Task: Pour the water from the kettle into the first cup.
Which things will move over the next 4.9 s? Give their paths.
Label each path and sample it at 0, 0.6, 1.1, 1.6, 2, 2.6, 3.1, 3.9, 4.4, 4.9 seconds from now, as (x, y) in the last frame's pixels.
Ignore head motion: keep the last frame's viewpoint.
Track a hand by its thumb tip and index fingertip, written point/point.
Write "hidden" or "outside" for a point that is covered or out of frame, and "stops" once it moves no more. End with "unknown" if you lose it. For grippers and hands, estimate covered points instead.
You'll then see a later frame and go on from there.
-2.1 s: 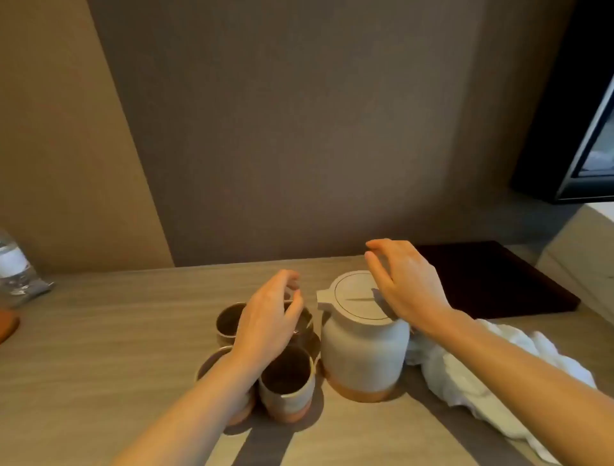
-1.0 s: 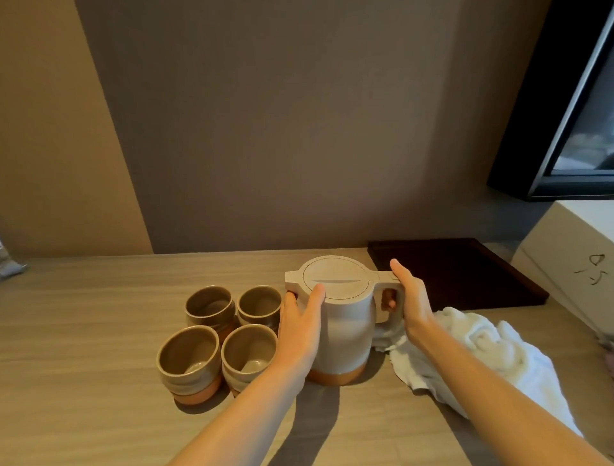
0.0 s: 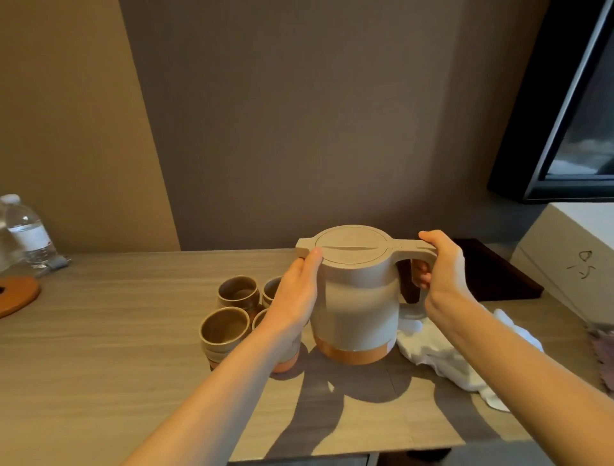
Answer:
beige kettle with orange base: (355, 296) (350, 306) (358, 311) (363, 309) (359, 313) (361, 325) (368, 330) (373, 332) stops
ceramic cup with orange base: (276, 342) (276, 342) (279, 337) (278, 316) (273, 304) (271, 304) (279, 310) (286, 320) (287, 323) (288, 329)
left hand: (313, 247)/(318, 246) (283, 329)/(273, 309) (303, 339)/(258, 309) (303, 323)/(259, 287) (298, 309)/(260, 271) (302, 326)/(272, 271) (306, 332)/(281, 275) (313, 341)/(284, 286) (314, 340)/(284, 287) (318, 346)/(284, 293)
right hand: (420, 233)/(419, 254) (418, 230)/(413, 250) (423, 240)/(414, 253) (425, 234)/(418, 252) (418, 237)/(412, 254) (405, 243)/(400, 263) (402, 245)/(400, 264) stops

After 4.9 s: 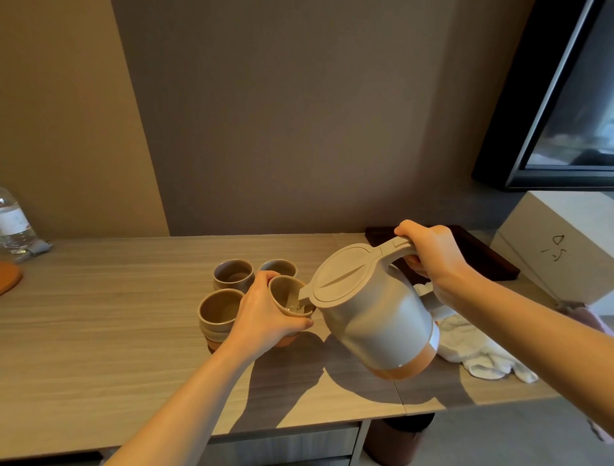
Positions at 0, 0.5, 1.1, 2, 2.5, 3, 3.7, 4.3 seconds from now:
beige kettle with orange base: (372, 309) (372, 312) (370, 312) (367, 311) (364, 311) (362, 308) (358, 302) (359, 299)
ceramic cup with orange base: (287, 308) (288, 316) (287, 320) (286, 321) (284, 321) (285, 316) (286, 310) (287, 312)
left hand: (317, 323)/(284, 274) (318, 326)/(282, 281) (317, 330)/(280, 286) (315, 331)/(278, 290) (312, 330)/(275, 290) (311, 323)/(272, 288) (311, 312)/(269, 282) (310, 315)/(268, 289)
right hand: (395, 227)/(392, 247) (392, 228)/(389, 249) (388, 229)/(385, 251) (382, 229)/(381, 254) (378, 229)/(376, 252) (380, 231)/(378, 248) (398, 236)/(394, 251) (402, 235)/(396, 248)

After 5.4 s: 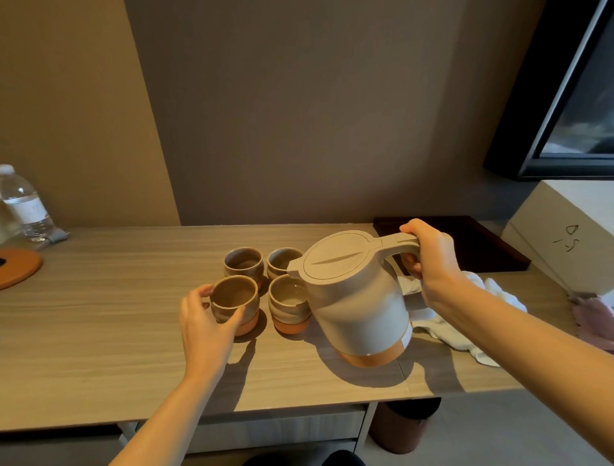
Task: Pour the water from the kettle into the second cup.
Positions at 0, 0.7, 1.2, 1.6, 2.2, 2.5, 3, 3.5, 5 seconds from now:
ceramic cup with orange base: (236, 305) (232, 300) (252, 282) (258, 278) (265, 284) (267, 286) (269, 287) (273, 289) (270, 310)
left hand: (247, 308)/(216, 285) (257, 300)/(217, 277) (280, 299)/(248, 253) (286, 302)/(260, 249) (292, 307)/(267, 254) (295, 310)/(268, 256) (297, 312)/(269, 257) (301, 312)/(270, 258) (302, 324)/(263, 276)
right hand: (400, 225)/(393, 239) (404, 223)/(398, 238) (399, 209)/(397, 228) (393, 212)/(390, 231) (391, 218)/(388, 234) (389, 214)/(387, 233) (383, 206)/(386, 229) (381, 202)/(389, 226) (366, 202)/(374, 225)

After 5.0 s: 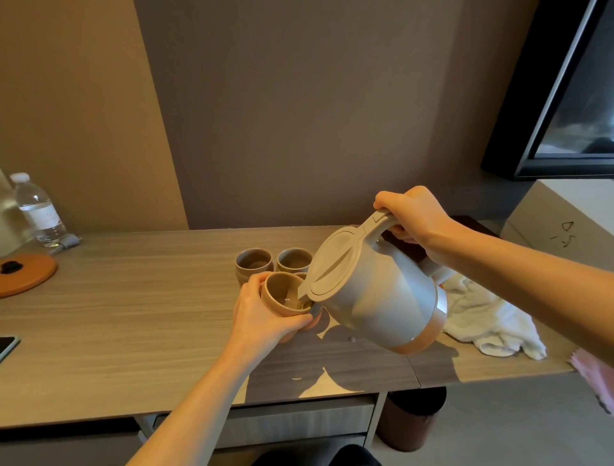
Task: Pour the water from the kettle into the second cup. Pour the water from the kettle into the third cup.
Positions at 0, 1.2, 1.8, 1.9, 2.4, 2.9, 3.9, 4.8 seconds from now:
beige kettle with orange base: (376, 289) (372, 289) (368, 292) (366, 293) (360, 295) (363, 285) (365, 279) (373, 269)
ceramic cup with orange base: (285, 305) (281, 315) (279, 316) (279, 316) (276, 308) (261, 297) (256, 304) (257, 309)
left hand: (316, 317)/(277, 273) (316, 323)/(275, 284) (313, 325)/(272, 286) (313, 323)/(271, 286) (305, 315)/(264, 280) (290, 301)/(247, 271) (282, 309)/(242, 284) (302, 257)/(279, 240)
right hand: (374, 201)/(383, 222) (366, 197)/(378, 223) (365, 203)/(380, 226) (367, 204)/(378, 225) (382, 213)/(384, 234) (401, 213)/(400, 230) (402, 213)/(397, 227) (412, 207)/(408, 222)

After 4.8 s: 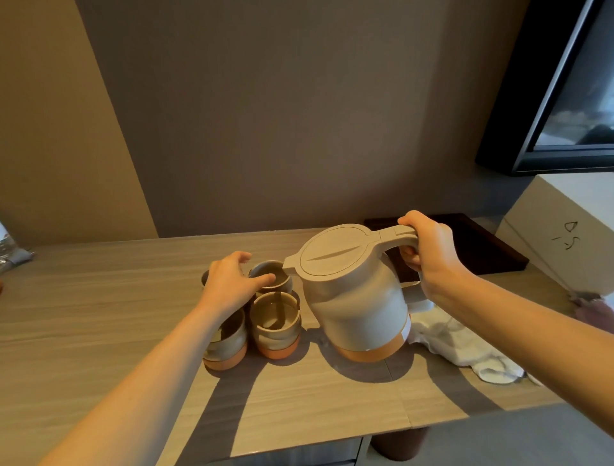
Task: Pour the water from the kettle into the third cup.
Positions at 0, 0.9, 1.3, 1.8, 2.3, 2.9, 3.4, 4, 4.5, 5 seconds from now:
beige kettle with orange base: (354, 292) (354, 282) (354, 272) (348, 273) (353, 295) (363, 305) (368, 302) (366, 298) (367, 303) (368, 311)
ceramic cup with orange base: (271, 281) (268, 271) (263, 250) (255, 273) (252, 299) (260, 313) (263, 314) (258, 317) (253, 332) (252, 349)
left hand: (275, 274)/(250, 254) (288, 268)/(252, 260) (279, 238)/(245, 220) (283, 270)/(231, 219) (284, 309)/(240, 246) (292, 330)/(253, 262) (295, 331)/(256, 269) (291, 334)/(250, 270) (292, 347)/(246, 282) (293, 362)/(245, 294)
right hand: (398, 218)/(393, 236) (398, 214)/(395, 231) (408, 198)/(405, 215) (409, 188)/(401, 205) (394, 197)/(389, 219) (383, 201)/(389, 229) (379, 194)/(387, 225) (365, 183)/(376, 214) (356, 182)/(373, 217) (348, 187)/(365, 222)

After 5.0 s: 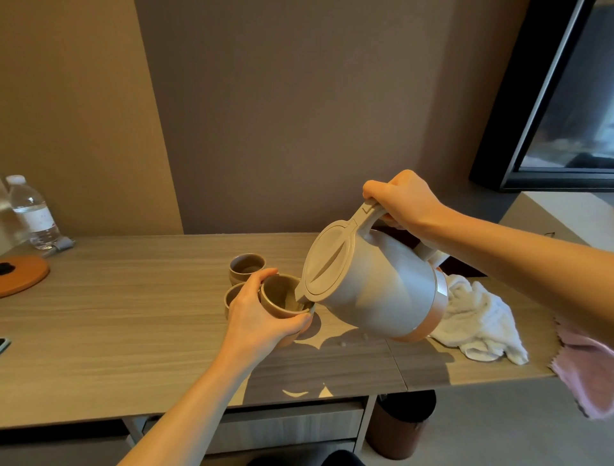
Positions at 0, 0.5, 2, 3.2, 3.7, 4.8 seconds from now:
beige kettle with orange base: (376, 280) (373, 284) (376, 287) (375, 291) (374, 287) (378, 263)
ceramic cup with orange base: (285, 307) (283, 312) (288, 325) (287, 327) (285, 308) (298, 243)
left hand: (317, 318)/(278, 268) (314, 324)/(276, 274) (319, 333)/(283, 287) (317, 334)/(281, 290) (313, 312)/(275, 268) (314, 234)/(284, 208)
right hand: (364, 186)/(376, 212) (359, 193)/(372, 219) (356, 197)/(367, 224) (360, 200)/(372, 229) (389, 201)/(399, 219) (422, 202)/(419, 217)

